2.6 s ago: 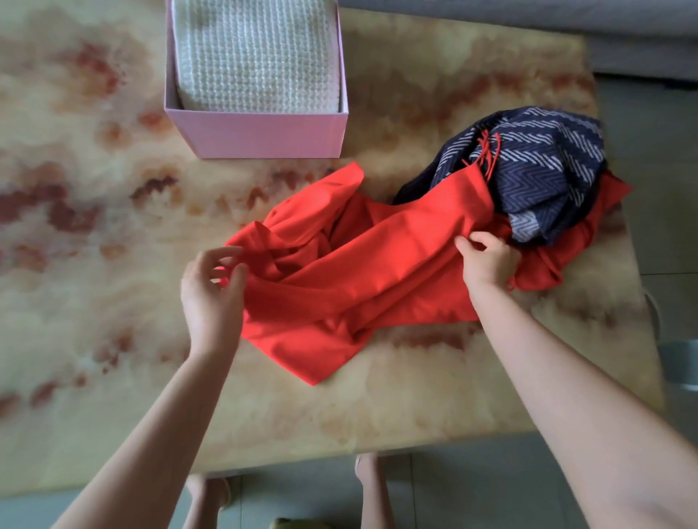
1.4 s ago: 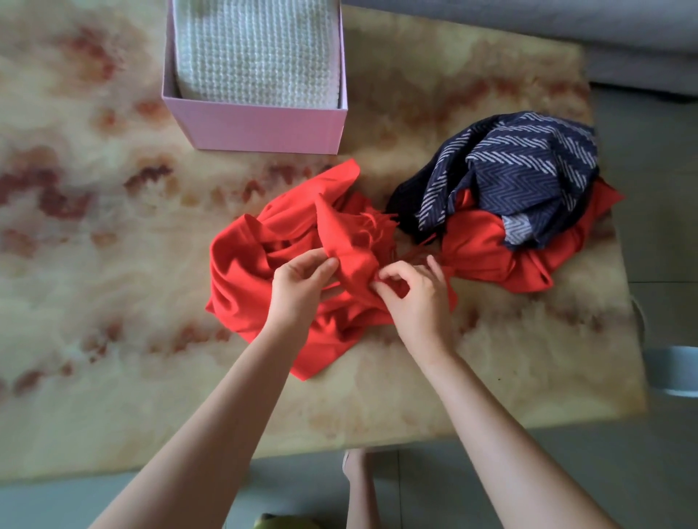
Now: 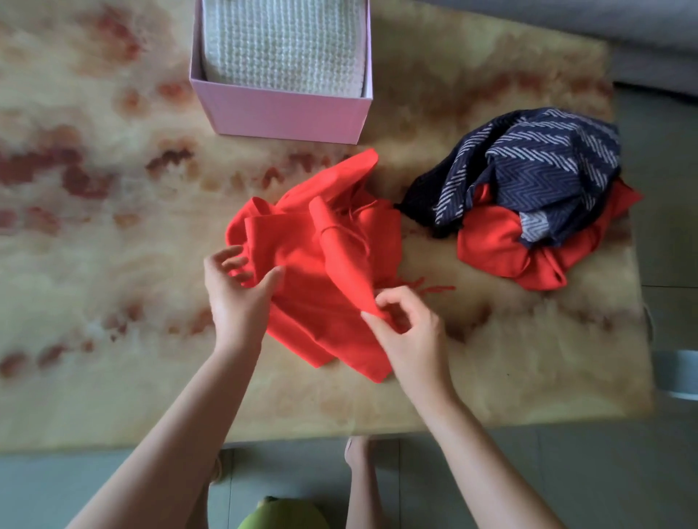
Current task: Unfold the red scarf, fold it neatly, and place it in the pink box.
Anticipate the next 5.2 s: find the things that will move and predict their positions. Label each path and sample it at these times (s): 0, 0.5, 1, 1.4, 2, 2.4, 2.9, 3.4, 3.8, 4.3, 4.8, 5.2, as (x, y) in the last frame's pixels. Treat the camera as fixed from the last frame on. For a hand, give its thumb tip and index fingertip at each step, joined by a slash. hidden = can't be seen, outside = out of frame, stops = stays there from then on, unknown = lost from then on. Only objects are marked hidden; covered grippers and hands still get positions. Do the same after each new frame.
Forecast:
red fringed scarf: (320, 267) (319, 269) (316, 267) (316, 266) (312, 266) (346, 269) (365, 278) (372, 278) (371, 274) (365, 283) (362, 276) (373, 274)
left hand: (277, 265)/(243, 250) (300, 286)/(300, 285) (303, 280)/(297, 281) (316, 275)/(318, 280) (308, 279)/(308, 284) (339, 289)/(338, 268) (309, 269)/(308, 259) (331, 283)/(331, 271) (329, 269)/(331, 269) (220, 258)/(219, 254) (246, 273)/(237, 266) (243, 306)/(244, 296)
right hand: (367, 314)/(373, 307) (345, 331)/(344, 324) (357, 284)/(361, 284) (358, 291)/(362, 281) (315, 310)/(330, 289) (453, 284)/(435, 292) (510, 285)/(510, 274) (445, 312)/(463, 277) (400, 324)/(408, 282) (553, 314)/(536, 292) (363, 289)/(390, 258) (291, 296)/(293, 292)

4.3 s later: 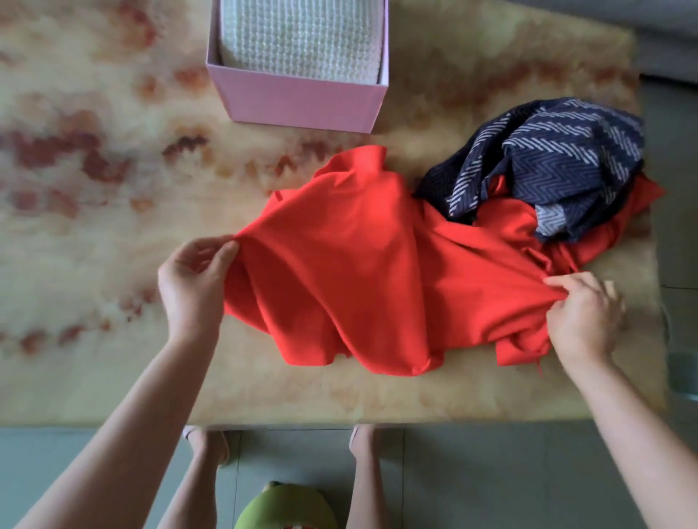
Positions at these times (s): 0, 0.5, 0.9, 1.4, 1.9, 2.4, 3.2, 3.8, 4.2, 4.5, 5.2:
red fringed scarf: (376, 273) (373, 264) (384, 264) (365, 266) (316, 303) (173, 333) (318, 308) (335, 295) (334, 308) (312, 325) (236, 335)
left hand: (234, 243)/(233, 239) (258, 258)/(250, 252) (255, 292)/(256, 282) (236, 354)/(229, 294) (210, 361)/(212, 307) (171, 345)/(174, 322) (287, 384)/(280, 374) (250, 297)/(244, 284) (259, 267)/(245, 272) (248, 308)/(237, 295) (187, 293)/(174, 295)
right hand: (566, 310)/(550, 287) (373, 279)/(402, 248) (302, 283)/(304, 279) (263, 273)/(266, 247) (198, 307)/(238, 289) outside (277, 265)/(278, 250) (355, 332)/(348, 323) (330, 269)/(333, 250) (207, 251)/(210, 247) (103, 261)/(107, 259)

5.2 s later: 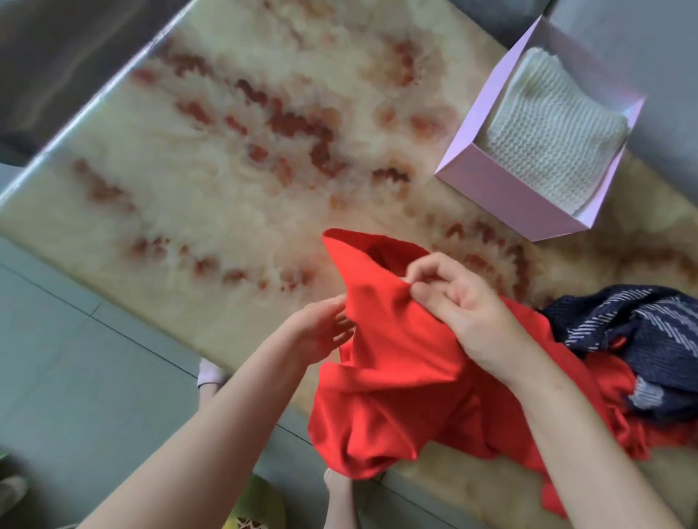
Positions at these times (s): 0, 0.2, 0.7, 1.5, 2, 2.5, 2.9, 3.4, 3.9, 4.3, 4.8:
red fringed scarf: (436, 382) (446, 378) (439, 381) (432, 356) (373, 359) (237, 252) (253, 254) (221, 235) (235, 233) (235, 234) (266, 251)
left hand: (357, 302)/(357, 303) (337, 277)/(337, 273) (373, 310)/(376, 307) (387, 314)/(385, 316) (185, 227)/(164, 226) outside (46, 202)/(51, 207) outside (5, 174)/(1, 187) (13, 191)/(3, 207) (124, 229)/(115, 233)
right hand: (404, 287)/(409, 287) (468, 309)/(466, 310) (389, 268)/(391, 264) (428, 229)/(407, 196) (352, 215)/(333, 183) (211, 68)/(173, 21) (198, 110)/(231, 106) (135, 69)/(132, 59) (154, 73)/(182, 75) (204, 91)/(225, 103) (249, 153)/(271, 158)

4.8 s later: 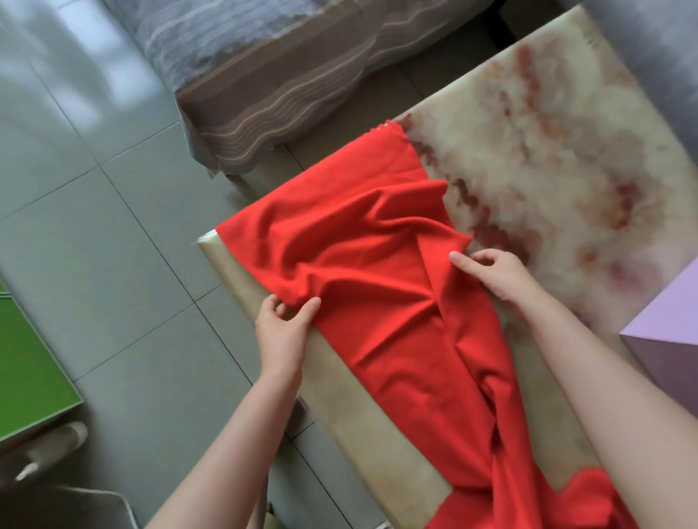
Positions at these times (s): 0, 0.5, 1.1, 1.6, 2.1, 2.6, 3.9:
red fringed scarf: (442, 371) (449, 386) (457, 396) (459, 409) (463, 417) (485, 459) (521, 497)
left hand: (317, 299)/(303, 295) (336, 316)/(328, 317) (369, 377)/(353, 382) (343, 395)/(337, 419) (356, 411)/(326, 412) (430, 471)/(423, 493) outside
right hand: (448, 258)/(461, 263) (454, 280)/(465, 279) (506, 303)/(517, 311) (517, 317)/(525, 323) (537, 339)/(537, 337) (542, 426)/(547, 422) (624, 433)/(632, 431)

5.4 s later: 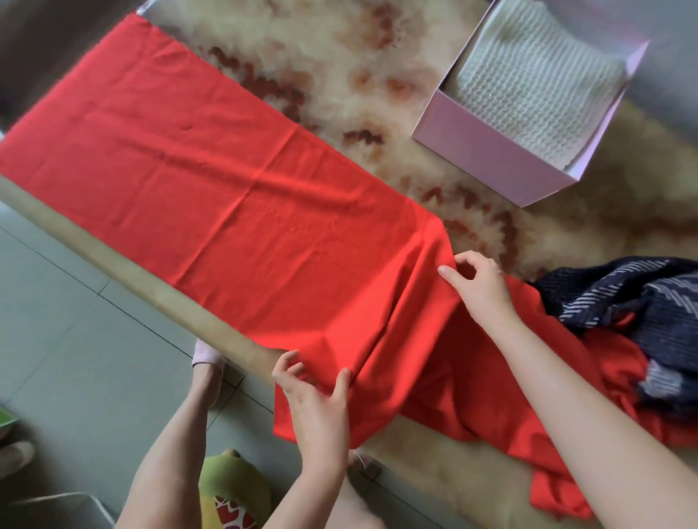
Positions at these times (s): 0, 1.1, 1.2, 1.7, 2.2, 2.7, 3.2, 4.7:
red fringed scarf: (354, 300) (380, 293) (392, 292) (434, 317) (475, 336) (545, 357) (530, 415) (570, 468)
left hand: (347, 371)/(302, 352) (472, 314)/(486, 289) (500, 315)/(501, 307) (588, 389)/(585, 339) (627, 413)/(616, 387) outside (654, 431)/(651, 413) outside
right hand: (440, 271)/(447, 264) (581, 375)/(590, 370) (612, 392)/(623, 388) outside (612, 479)/(608, 489) outside (614, 473)/(606, 484) outside

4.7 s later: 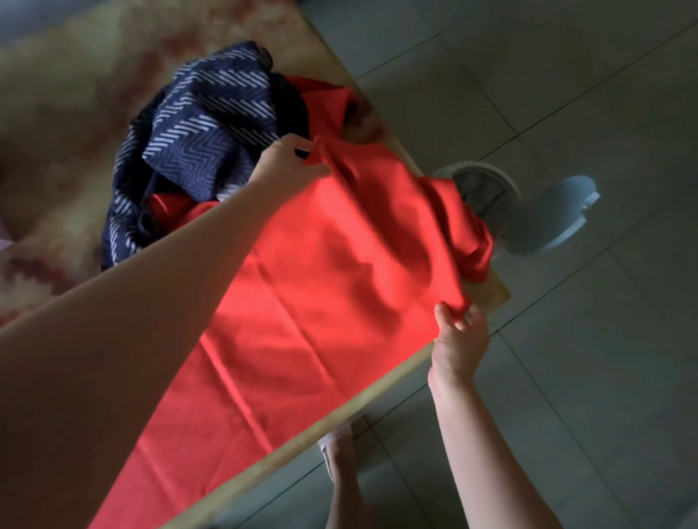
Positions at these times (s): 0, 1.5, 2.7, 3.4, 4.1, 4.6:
red fringed scarf: (284, 333) (194, 371) (175, 367) (209, 340) (124, 391) (94, 416)
left hand: (327, 170)/(310, 148) (150, 277)/(135, 250) (278, 366)/(258, 311) (301, 271)/(303, 250) (241, 340)/(224, 321) (224, 387)/(197, 350)
right hand: (442, 305)/(453, 297) (254, 212)/(247, 191) (319, 332)/(331, 272) (432, 226)/(437, 222) (297, 318)/(311, 279) (203, 354)/(163, 346)

